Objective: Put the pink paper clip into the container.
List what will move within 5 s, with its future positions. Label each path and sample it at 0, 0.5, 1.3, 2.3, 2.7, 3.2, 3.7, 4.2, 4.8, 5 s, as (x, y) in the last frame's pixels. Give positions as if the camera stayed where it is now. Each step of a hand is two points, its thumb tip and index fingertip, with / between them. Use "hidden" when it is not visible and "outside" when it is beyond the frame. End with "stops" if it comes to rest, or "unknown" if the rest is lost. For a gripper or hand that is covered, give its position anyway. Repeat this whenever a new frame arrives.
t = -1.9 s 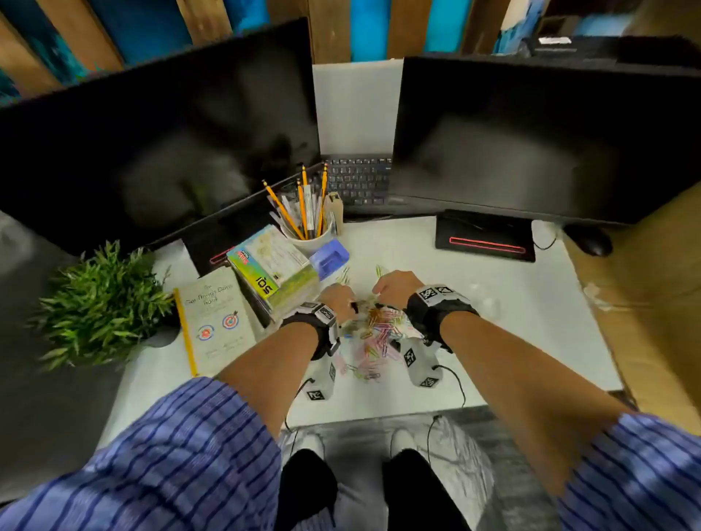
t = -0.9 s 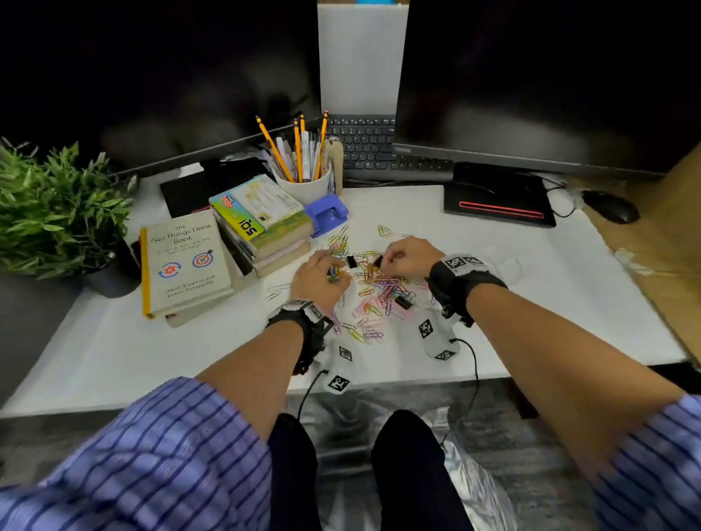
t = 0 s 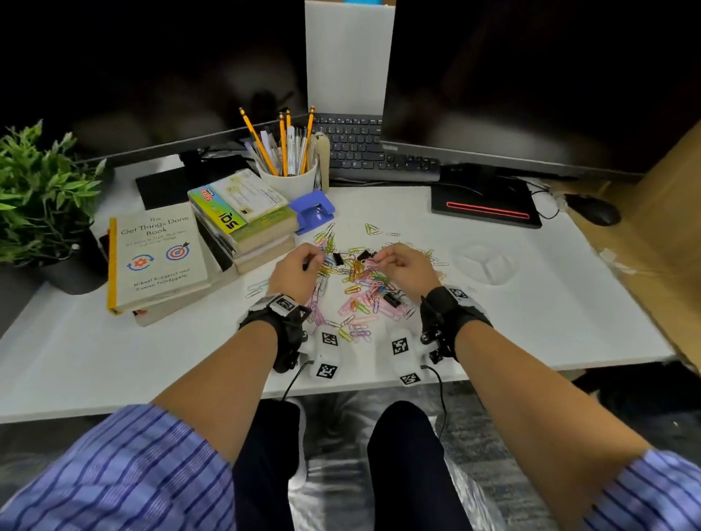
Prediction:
small bunch of pink paper clips: hidden hidden hidden hidden hidden hidden (409, 247) (426, 260) (415, 258) hidden
left hand: (320, 252)/(322, 255) (320, 250)/(326, 255) (315, 249)/(318, 251) (350, 278)/(348, 267) (342, 269)/(343, 268) (349, 278)/(346, 268) (341, 267)/(338, 269) (384, 292)/(381, 280) (378, 296)/(379, 290) (372, 289)/(375, 286)
right hand: (381, 264)/(373, 263) (369, 282)/(371, 278) (391, 250)/(388, 251) (400, 256)/(385, 249) (373, 266)/(370, 262) (373, 265)/(372, 263) (419, 251)/(412, 253) (432, 263)/(428, 264) (416, 251)/(396, 275) (421, 254)/(405, 262)

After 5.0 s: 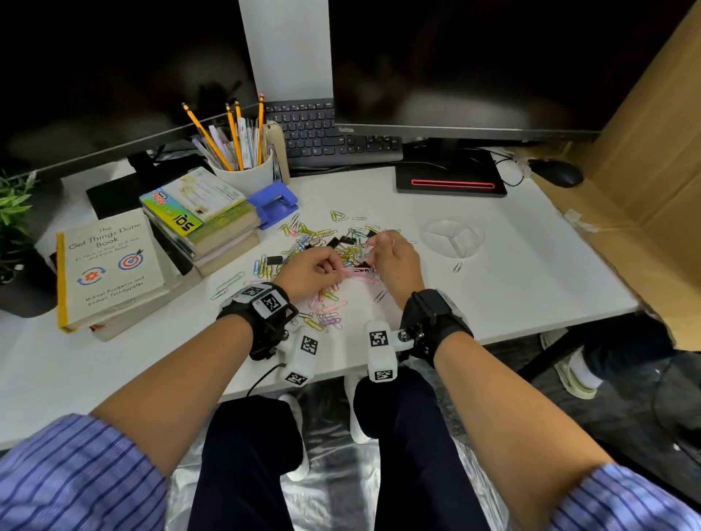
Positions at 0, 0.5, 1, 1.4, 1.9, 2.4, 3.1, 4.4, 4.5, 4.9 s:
small bunch of pink paper clips: hidden hidden hidden hidden hidden (369, 238) hidden hidden (421, 243) (421, 243)
left hand: (340, 276)/(342, 272) (323, 261)/(324, 258) (320, 249)/(322, 249) (318, 255)/(323, 251) (328, 261)/(328, 257) (318, 257)/(333, 250) (362, 273)/(364, 258) (342, 258)/(341, 260) (335, 252)/(334, 258) (323, 247)/(321, 250)
right hand: (385, 235)/(370, 245) (360, 272)/(353, 275) (357, 273)/(355, 265) (363, 264)/(362, 257) (352, 270)/(352, 265) (389, 244)/(384, 249) (448, 219)/(452, 235) (383, 256)/(378, 258) (378, 261)/(375, 260) (359, 250)/(353, 251)

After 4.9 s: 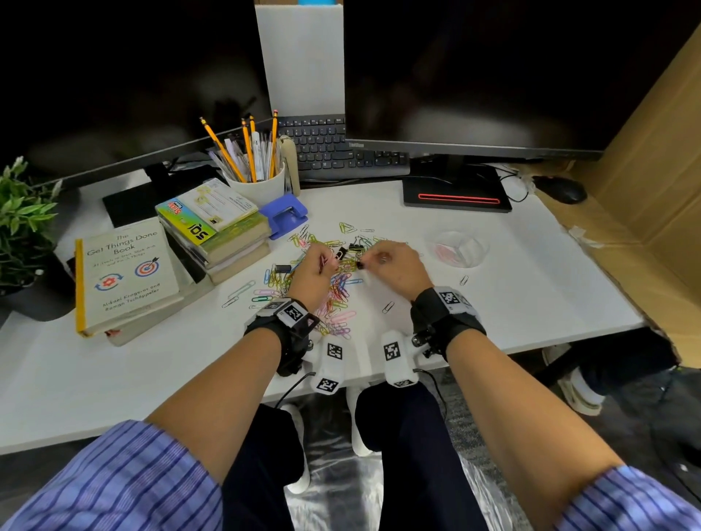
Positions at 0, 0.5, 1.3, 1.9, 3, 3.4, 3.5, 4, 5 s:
bunch of pink paper clips: (323, 262) (333, 265) (327, 260) (328, 262) (334, 269) (333, 269) (332, 268) (303, 245) (267, 265)
left hand: (333, 258)/(331, 260) (343, 266)/(341, 264) (334, 261)/(337, 247) (340, 254)/(343, 263) (347, 269)/(350, 270) (348, 268)/(350, 269) (348, 268)/(350, 270) (315, 246)/(320, 245) (283, 267)/(286, 258)
right hand: (367, 262)/(362, 262) (383, 263)/(377, 269) (382, 243)/(370, 244) (396, 251)/(382, 252) (470, 243)/(467, 251) (458, 269)/(456, 272) (444, 268)/(436, 269) (338, 291)/(325, 283) (347, 269)/(347, 267)

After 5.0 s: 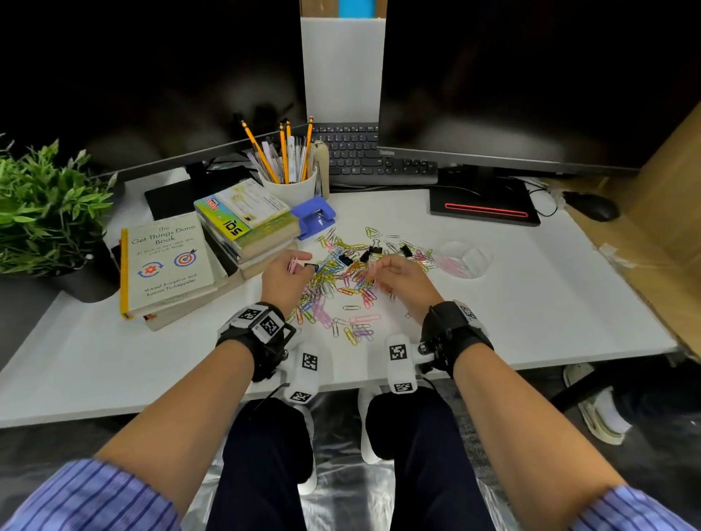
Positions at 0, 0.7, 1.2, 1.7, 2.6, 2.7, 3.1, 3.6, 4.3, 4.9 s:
bunch of pink paper clips: (296, 264) (351, 268) (348, 267) (344, 265) (342, 266) (339, 266) (344, 268) hidden hidden hidden
left hand: (311, 266)/(314, 259) (369, 269)/(366, 273) (359, 265)/(363, 269) (349, 261)/(353, 268) (343, 265)/(347, 263) (343, 264)/(347, 263) (352, 261)/(353, 263) (404, 234)/(420, 239) (465, 250)/(469, 251) (357, 238)/(356, 230)
right hand: (372, 272)/(372, 271) (372, 269)/(371, 266) (371, 273)/(369, 262) (382, 273)/(373, 259) (382, 267)/(378, 266) (401, 254)/(399, 246) (464, 245)/(457, 246) (484, 259)/(474, 251) (480, 257)/(470, 249) (462, 238)/(453, 230)

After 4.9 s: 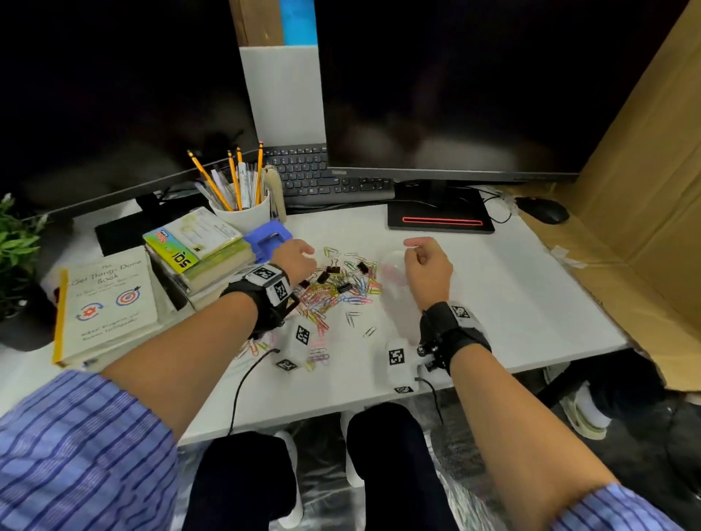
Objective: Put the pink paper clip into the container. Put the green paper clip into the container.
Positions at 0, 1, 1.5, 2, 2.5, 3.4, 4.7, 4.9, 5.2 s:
pinch of pink paper clips: hidden hidden hidden hidden hidden (291, 286) (316, 315) (311, 315) (307, 318)
left hand: (312, 260)/(312, 251) (294, 276)/(297, 257) (254, 295)/(268, 277) (261, 317)/(262, 298) (271, 314)/(261, 304) (281, 336)/(281, 332) (262, 310)/(278, 313) (252, 314)/(265, 318) (262, 343)/(250, 339)
right hand: (413, 253)/(405, 245) (328, 267)/(319, 252) (297, 290)/(282, 281) (271, 322)/(272, 314) (277, 310)/(282, 311) (298, 293)/(291, 289) (321, 338)/(329, 334) (312, 334)/(319, 322) (311, 323)/(320, 321)

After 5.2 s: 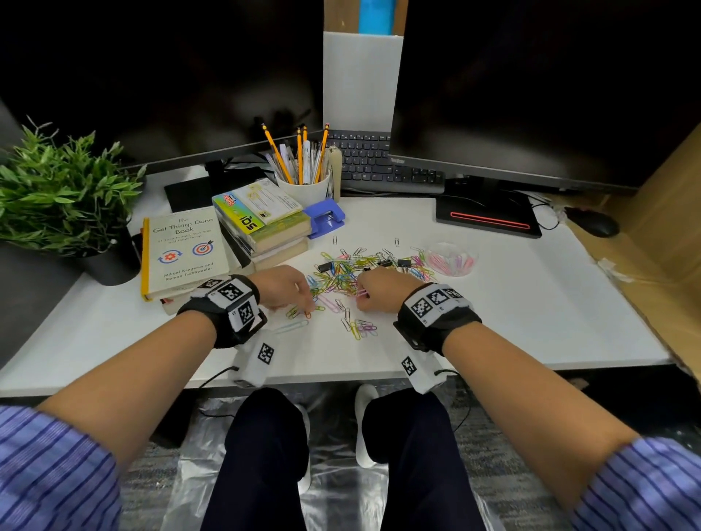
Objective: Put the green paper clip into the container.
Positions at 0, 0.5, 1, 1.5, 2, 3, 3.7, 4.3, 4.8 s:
clear round divided container: (449, 258) (449, 258) (449, 258) (450, 256) (433, 263) (454, 266) (438, 258) hidden hidden
pinch of pink paper clips: (358, 291) (372, 261) hidden hidden hidden hidden hidden hidden hidden
left hand: (316, 307)/(305, 302) (314, 289)/(308, 291) (332, 307)/(332, 296) (335, 285)/(327, 288) (403, 256)/(415, 256) (446, 255)/(458, 255) (415, 238)/(424, 237) (453, 274)/(449, 271) (456, 278)/(448, 278)
right hand: (361, 297)/(369, 296) (373, 260)/(376, 274) (470, 249)/(468, 248) (466, 262)/(472, 251) (452, 261)/(458, 250) (465, 254)/(456, 258) (462, 256)/(456, 253) (470, 265)/(455, 262) (472, 261)/(455, 262)

